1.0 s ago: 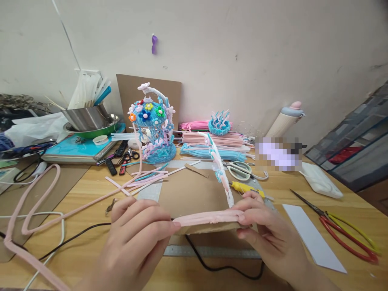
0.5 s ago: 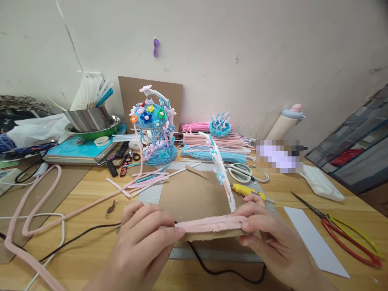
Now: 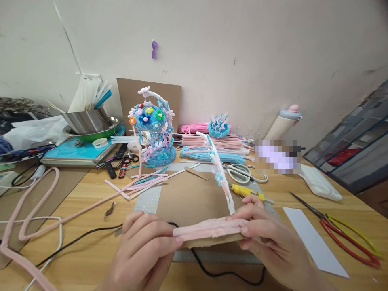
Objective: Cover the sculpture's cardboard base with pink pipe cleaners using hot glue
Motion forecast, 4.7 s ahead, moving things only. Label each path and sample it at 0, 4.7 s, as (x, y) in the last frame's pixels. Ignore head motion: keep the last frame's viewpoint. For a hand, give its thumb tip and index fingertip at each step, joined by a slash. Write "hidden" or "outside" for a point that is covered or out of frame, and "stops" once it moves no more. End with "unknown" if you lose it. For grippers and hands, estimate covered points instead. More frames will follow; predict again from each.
flower stem sculpture with round pink base: (210, 230) (200, 221)
long pink pipe cleaner strand: (15, 257) (53, 191)
right hand: (245, 235)/(240, 238) (239, 242)/(219, 225)

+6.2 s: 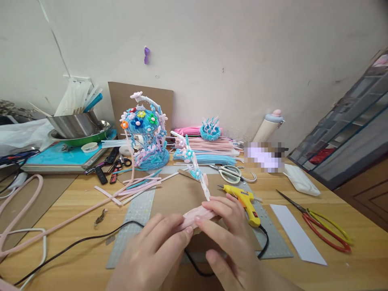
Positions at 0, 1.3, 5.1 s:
flower stem sculpture with round pink base: (197, 215) (192, 223) (199, 233)
long pink pipe cleaner strand: (15, 217) (35, 198) outside
left hand: (178, 240)/(191, 234) (172, 242)/(187, 242) (180, 281)/(205, 252)
right hand: (209, 245)/(195, 225) (206, 214)/(189, 204) (225, 246)/(218, 246)

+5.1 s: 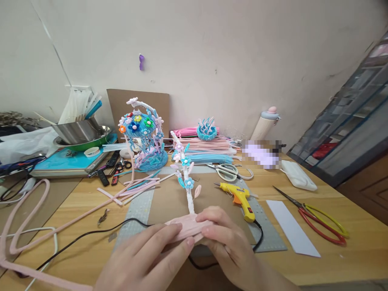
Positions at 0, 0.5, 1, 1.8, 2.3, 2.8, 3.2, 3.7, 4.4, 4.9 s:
flower stem sculpture with round pink base: (188, 226) (185, 223) (185, 225) (196, 214) (198, 211) (188, 226) (197, 221) (193, 229) (175, 220) (165, 232)
long pink pipe cleaner strand: (24, 271) (161, 256) (177, 250) (174, 242) (174, 246) (36, 207) (40, 208) (170, 251) (129, 225) (109, 245)
right hand: (212, 237)/(202, 235) (215, 229)/(211, 229) (212, 233)/(211, 230) (202, 225)/(203, 218) (206, 220)/(204, 221) (221, 259)/(213, 268) (222, 233)/(216, 225) (210, 242)/(203, 224) (185, 253)/(180, 235) (215, 220)/(213, 220)

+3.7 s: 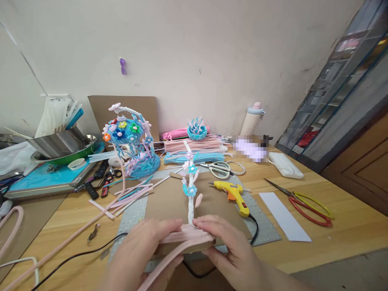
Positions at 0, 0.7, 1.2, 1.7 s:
flower stem sculpture with round pink base: (187, 235) (167, 228) (159, 242) (157, 236)
long pink pipe cleaner strand: (164, 264) (117, 242) (97, 267) (110, 272)
left hand: (173, 246)/(181, 226) (174, 253)/(137, 211) (156, 251)/(129, 227) (158, 265)/(140, 227)
right hand: (205, 246)/(197, 229) (180, 262)/(174, 244) (209, 222)/(208, 222) (201, 249)/(191, 221)

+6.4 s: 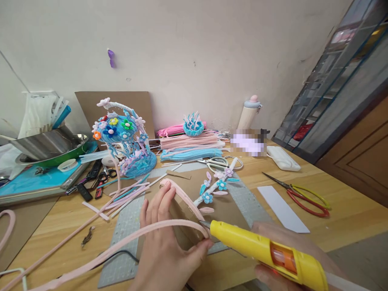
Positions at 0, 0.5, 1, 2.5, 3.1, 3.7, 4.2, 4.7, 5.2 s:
flower stem sculpture with round pink base: (185, 206) (186, 207) (184, 209) (168, 230) (175, 235) (180, 231) (180, 229) stops
yellow hot glue gun: hidden (272, 255) hidden (247, 211) stops
long pink pipe cleaner strand: (124, 241) (128, 240) (126, 235) (176, 271) (184, 258) (154, 258) (144, 265) (146, 262) (148, 262)
left hand: (198, 228)/(174, 188) (196, 226)/(175, 187) (192, 225)/(170, 186) (175, 263)/(145, 233) unknown

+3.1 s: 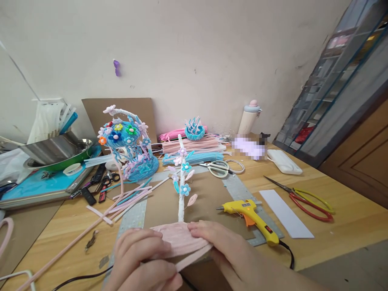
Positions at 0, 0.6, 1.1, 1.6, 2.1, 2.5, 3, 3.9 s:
flower stem sculpture with round pink base: (179, 238) (183, 234) (184, 231) (183, 231) (183, 230) (184, 230) (182, 233) (186, 231)
long pink pipe cleaner strand: (188, 260) (159, 261) (150, 266) (152, 263) (154, 264) (156, 263) (157, 266) (155, 264)
right hand: (214, 250)/(190, 236) (219, 243)/(204, 247) (212, 248)/(204, 236) (205, 236)/(201, 239) (203, 234)/(201, 240) (206, 235)/(202, 238) (197, 240)/(193, 244) (209, 229)/(207, 234)

